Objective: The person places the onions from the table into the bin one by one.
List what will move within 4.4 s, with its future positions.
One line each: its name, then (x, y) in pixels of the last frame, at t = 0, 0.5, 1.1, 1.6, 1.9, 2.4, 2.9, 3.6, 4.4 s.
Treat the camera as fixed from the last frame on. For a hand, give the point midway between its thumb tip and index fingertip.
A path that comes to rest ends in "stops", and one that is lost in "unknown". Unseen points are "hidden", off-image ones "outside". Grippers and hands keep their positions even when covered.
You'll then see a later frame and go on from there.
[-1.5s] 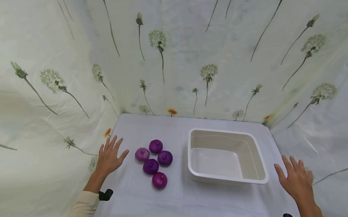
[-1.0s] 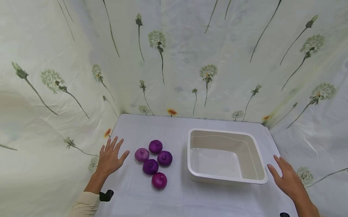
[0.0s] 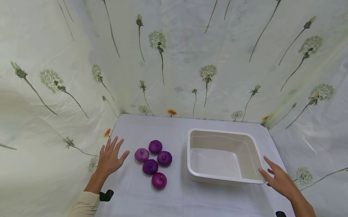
left hand: (135, 145) (134, 145) (135, 146) (136, 147) (138, 148) (143, 152) (147, 156) (159, 166) (166, 173)

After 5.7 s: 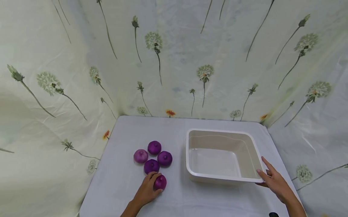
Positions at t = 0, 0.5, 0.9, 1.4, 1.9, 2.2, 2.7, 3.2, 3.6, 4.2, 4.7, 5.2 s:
magenta onion: (159, 183) (160, 183) (159, 183) (160, 183) (159, 181) (162, 178) (163, 171) (166, 159) (176, 150) (192, 142) (203, 139) (212, 138)
left hand: (169, 179) (169, 179) (169, 179) (169, 180) (169, 178) (171, 176) (172, 169) (176, 158) (184, 148) (200, 141) (211, 138) (221, 139)

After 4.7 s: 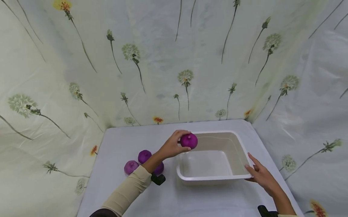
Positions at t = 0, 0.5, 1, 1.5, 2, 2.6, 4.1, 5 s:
magenta onion: (189, 141) (197, 140) (207, 142) (210, 145) (211, 150) (209, 158) (204, 167) (204, 168)
left hand: (197, 140) (206, 139) (214, 140) (217, 144) (219, 149) (217, 157) (211, 165) (210, 167)

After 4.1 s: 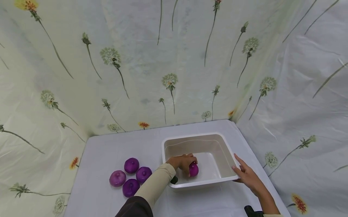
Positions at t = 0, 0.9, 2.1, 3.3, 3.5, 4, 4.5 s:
left hand: (199, 168) (198, 169) (189, 146) (133, 177) (134, 178) (138, 180) (140, 181)

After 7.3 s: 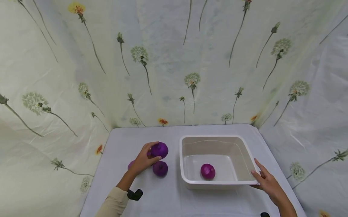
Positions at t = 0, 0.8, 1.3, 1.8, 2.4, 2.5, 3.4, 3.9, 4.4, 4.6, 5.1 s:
dark purple onion: (159, 151) (173, 141) (187, 140) (203, 144) (213, 146) (212, 146) (216, 154) (216, 155) (217, 156) (216, 157) (215, 159)
left hand: (167, 148) (181, 140) (194, 138) (210, 142) (219, 145) (219, 145) (223, 152) (223, 153) (224, 155) (223, 156) (222, 158)

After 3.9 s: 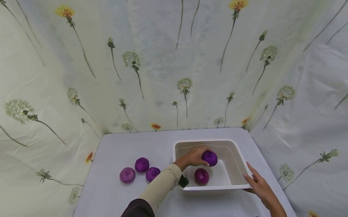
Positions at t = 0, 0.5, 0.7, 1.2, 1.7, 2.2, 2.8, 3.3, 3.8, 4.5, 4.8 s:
dark purple onion: (209, 159) (210, 160) (210, 161) (208, 163) (208, 165) (206, 167) (205, 169) (204, 173) (205, 174) stops
left hand: (216, 156) (216, 158) (216, 159) (215, 162) (213, 163) (212, 165) (210, 167) (209, 170) (210, 172) stops

